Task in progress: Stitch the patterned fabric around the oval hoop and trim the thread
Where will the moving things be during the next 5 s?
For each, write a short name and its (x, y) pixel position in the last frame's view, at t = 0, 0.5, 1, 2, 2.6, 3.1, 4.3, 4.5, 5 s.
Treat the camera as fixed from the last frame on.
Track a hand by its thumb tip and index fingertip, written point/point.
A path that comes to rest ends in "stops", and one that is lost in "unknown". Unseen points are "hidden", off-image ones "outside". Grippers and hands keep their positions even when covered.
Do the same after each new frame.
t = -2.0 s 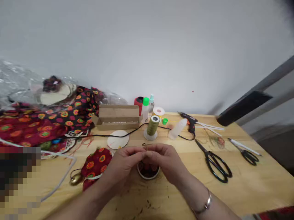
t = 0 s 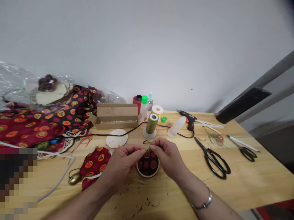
left hand: (148, 150)/(148, 152) (148, 151)/(148, 154) (145, 160)/(150, 159) (148, 163)/(152, 162) (146, 148)/(149, 146) (152, 157)/(152, 149) (149, 155)/(150, 158) (149, 155)/(151, 157) (147, 156)/(153, 161)

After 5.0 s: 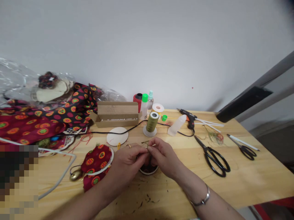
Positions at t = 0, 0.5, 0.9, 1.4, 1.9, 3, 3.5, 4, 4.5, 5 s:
left hand: (148, 154)/(153, 159) (150, 155)/(157, 152) (149, 153)/(152, 158) (150, 153)/(149, 160) (150, 152)/(149, 158) (147, 148)/(147, 152) (145, 145)/(145, 149) (144, 144)/(140, 150) (150, 153)/(145, 164) (150, 154)/(150, 164)
right hand: (147, 148)/(149, 150) (148, 147)/(151, 148) (147, 148)/(151, 150) (147, 150)/(150, 151) (147, 147)/(150, 150) (152, 144)/(153, 148) (145, 154)/(146, 159) (140, 168)/(143, 170) (148, 147)/(152, 150) (147, 147)/(150, 149)

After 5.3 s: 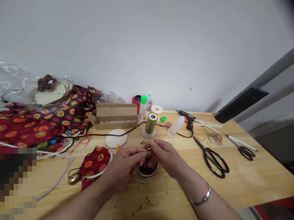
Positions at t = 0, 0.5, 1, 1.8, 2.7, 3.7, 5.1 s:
left hand: (148, 153)/(144, 165) (147, 152)/(142, 164) (148, 154)/(142, 165) (147, 149)/(141, 157) (150, 155)/(149, 163) (148, 153)/(147, 162) (143, 151)/(147, 154)
right hand: (148, 143)/(146, 150) (147, 154)/(140, 153) (146, 153)/(144, 150) (149, 151)/(148, 150) (147, 148)/(142, 148) (147, 146)/(150, 151) (150, 147)/(151, 150)

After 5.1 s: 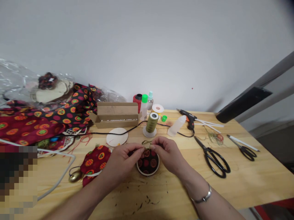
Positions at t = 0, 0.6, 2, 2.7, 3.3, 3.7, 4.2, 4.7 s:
left hand: (144, 150)/(147, 153) (141, 150)/(146, 150) (148, 155)/(153, 150) (148, 150)/(148, 156) (149, 153)/(151, 154) stops

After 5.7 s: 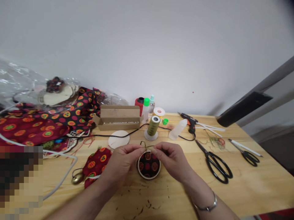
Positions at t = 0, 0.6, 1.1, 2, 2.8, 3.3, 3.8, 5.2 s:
left hand: (147, 149)/(146, 151) (145, 146)/(144, 146) (144, 146)/(143, 148) (149, 150)/(149, 150) (150, 153)/(151, 157) (152, 155)/(151, 159) (152, 155)/(154, 154) (146, 151)/(147, 154)
right hand: (153, 150)/(151, 156) (146, 165)/(147, 176) (149, 163)/(150, 172) (153, 144)/(152, 146) (148, 152)/(145, 150) (148, 153)/(149, 153) (150, 151)/(153, 153) (152, 150)/(154, 154)

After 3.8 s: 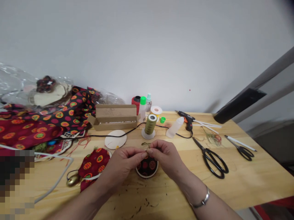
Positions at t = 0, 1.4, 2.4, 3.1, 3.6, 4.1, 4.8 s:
left hand: (149, 153)/(151, 152) (143, 150)/(145, 152) (143, 158)/(149, 157) (140, 153)/(144, 152) (149, 158)/(153, 151) (147, 155)/(150, 157) (147, 154)/(148, 154)

